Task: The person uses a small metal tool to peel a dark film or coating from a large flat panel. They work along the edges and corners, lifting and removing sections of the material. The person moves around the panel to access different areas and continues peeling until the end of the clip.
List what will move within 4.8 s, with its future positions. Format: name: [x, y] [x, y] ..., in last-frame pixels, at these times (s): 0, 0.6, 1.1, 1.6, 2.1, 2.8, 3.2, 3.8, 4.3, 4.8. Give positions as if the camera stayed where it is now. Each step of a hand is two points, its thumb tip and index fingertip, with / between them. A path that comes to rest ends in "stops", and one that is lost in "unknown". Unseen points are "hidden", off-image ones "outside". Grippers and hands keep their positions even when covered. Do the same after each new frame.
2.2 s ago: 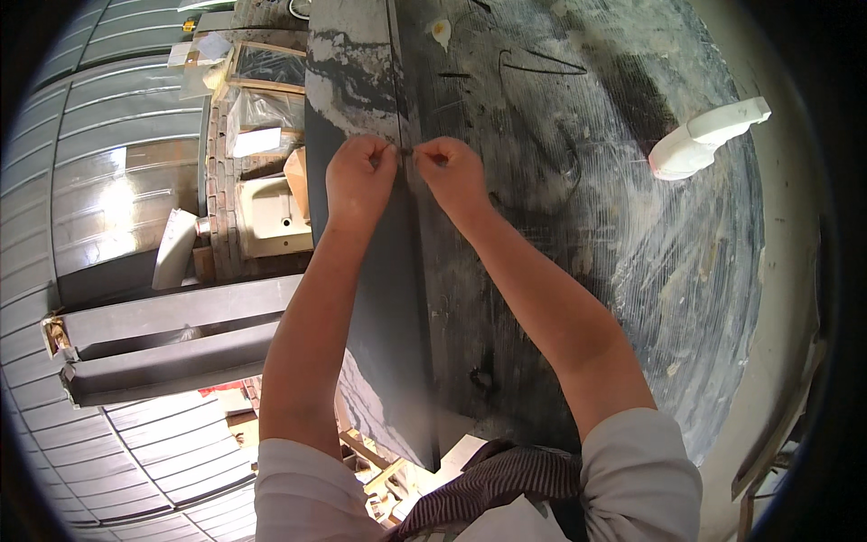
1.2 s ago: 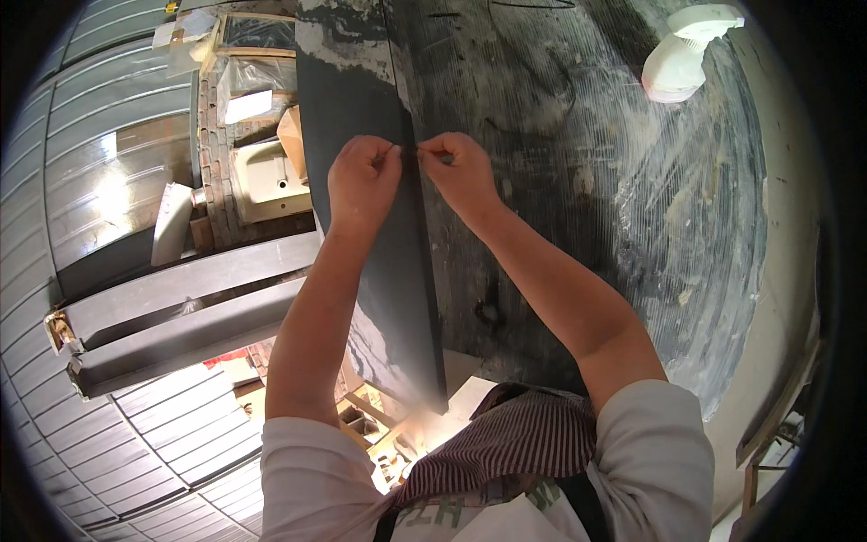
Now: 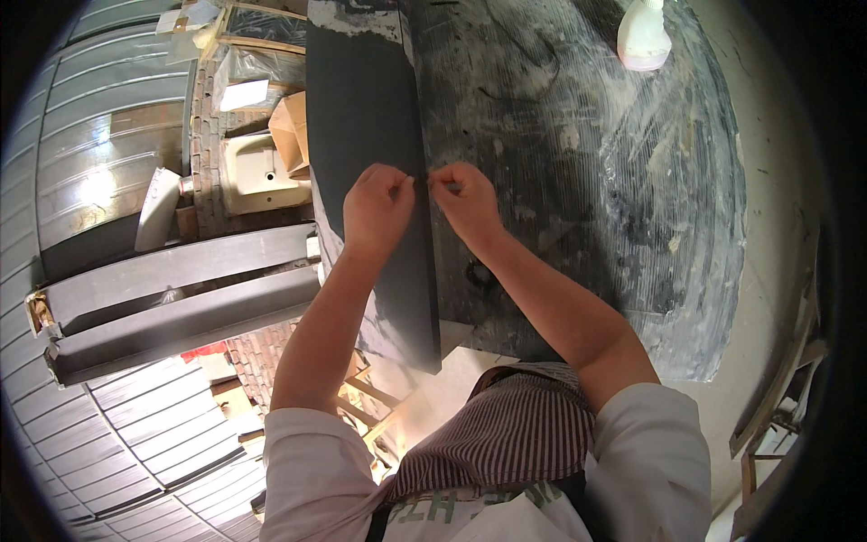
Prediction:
small thin metal blade: [421, 180] [428, 225] [433, 265] [437, 299] [439, 329] [442, 350] [444, 353] [443, 354] [444, 354] [470, 370]
left hand: [406, 180]/[401, 182] [412, 229]/[407, 233] [416, 276]/[413, 279] [420, 311]/[419, 314] [424, 343]/[422, 348] [425, 365]/[428, 368] [433, 367]/[434, 368] [435, 368]/[437, 368] [435, 366]/[438, 364] [453, 378]/[453, 377]
right hand: [431, 181]/[433, 177] [437, 228]/[438, 220] [443, 266]/[443, 263] [448, 298]/[447, 293] [451, 328]/[450, 325] [451, 341]/[449, 339] [454, 342]/[450, 343] [453, 342]/[447, 345] [454, 340]/[448, 342] [489, 363]/[479, 358]

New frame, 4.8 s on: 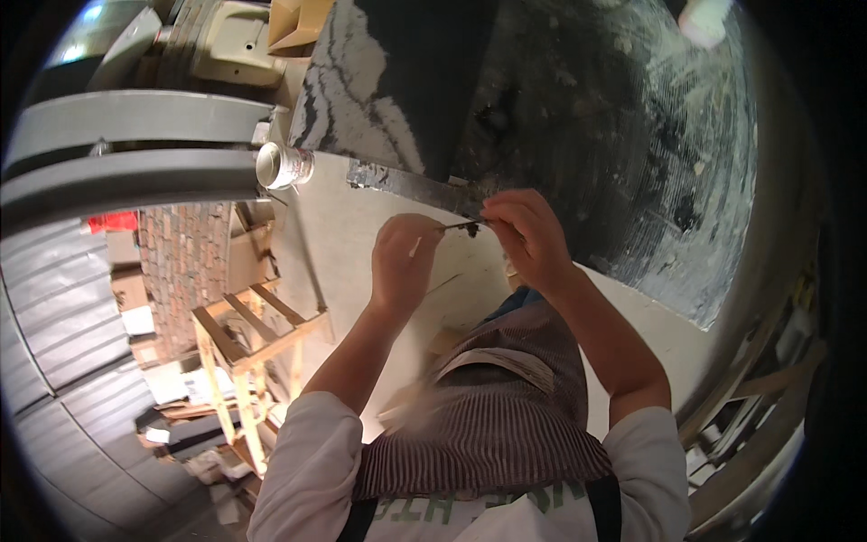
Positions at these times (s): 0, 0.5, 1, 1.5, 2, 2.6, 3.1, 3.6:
small thin metal blade: [463, 225] [503, 266] [560, 235] [536, 247] [484, 198] [456, 152] stops
left hand: [433, 235]/[434, 233] [482, 286]/[457, 264] [582, 314]/[581, 324] [550, 275]/[527, 267] [478, 202]/[459, 202] [459, 156]/[444, 160] [452, 159]/[444, 165] [455, 162]/[441, 164]
right hand: [492, 221]/[486, 205] [520, 252]/[521, 248] [574, 226]/[571, 218] [553, 236]/[546, 225] [499, 190]/[480, 185] [467, 154]/[456, 148] [468, 154]/[463, 154] [476, 157]/[469, 160]

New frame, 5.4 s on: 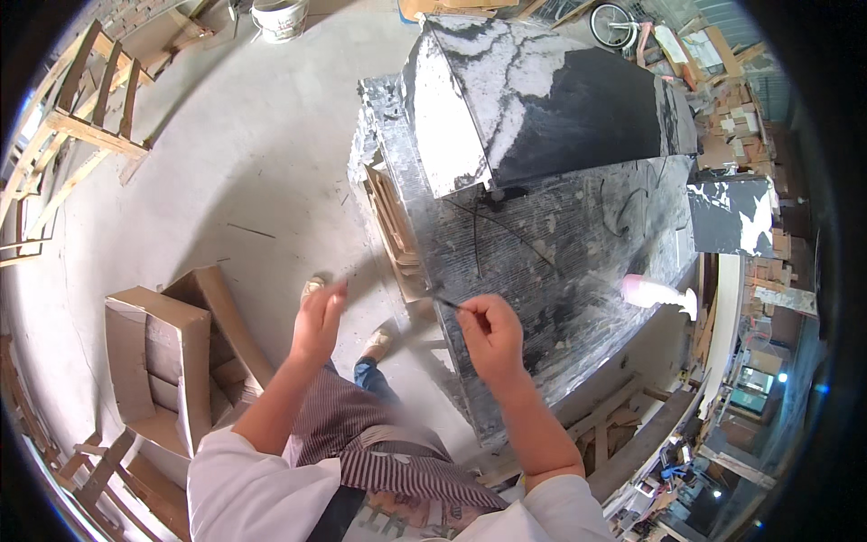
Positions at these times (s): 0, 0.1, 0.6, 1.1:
small thin metal blade: [446, 302] [440, 328] [349, 340] [173, 179]
left hand: [347, 290]/[348, 274] [336, 330]/[340, 315] [313, 354]/[310, 347] [155, 232]/[163, 241]
right hand: [462, 310]/[467, 307] [445, 338]/[450, 335] [385, 333]/[383, 322] [179, 188]/[193, 112]

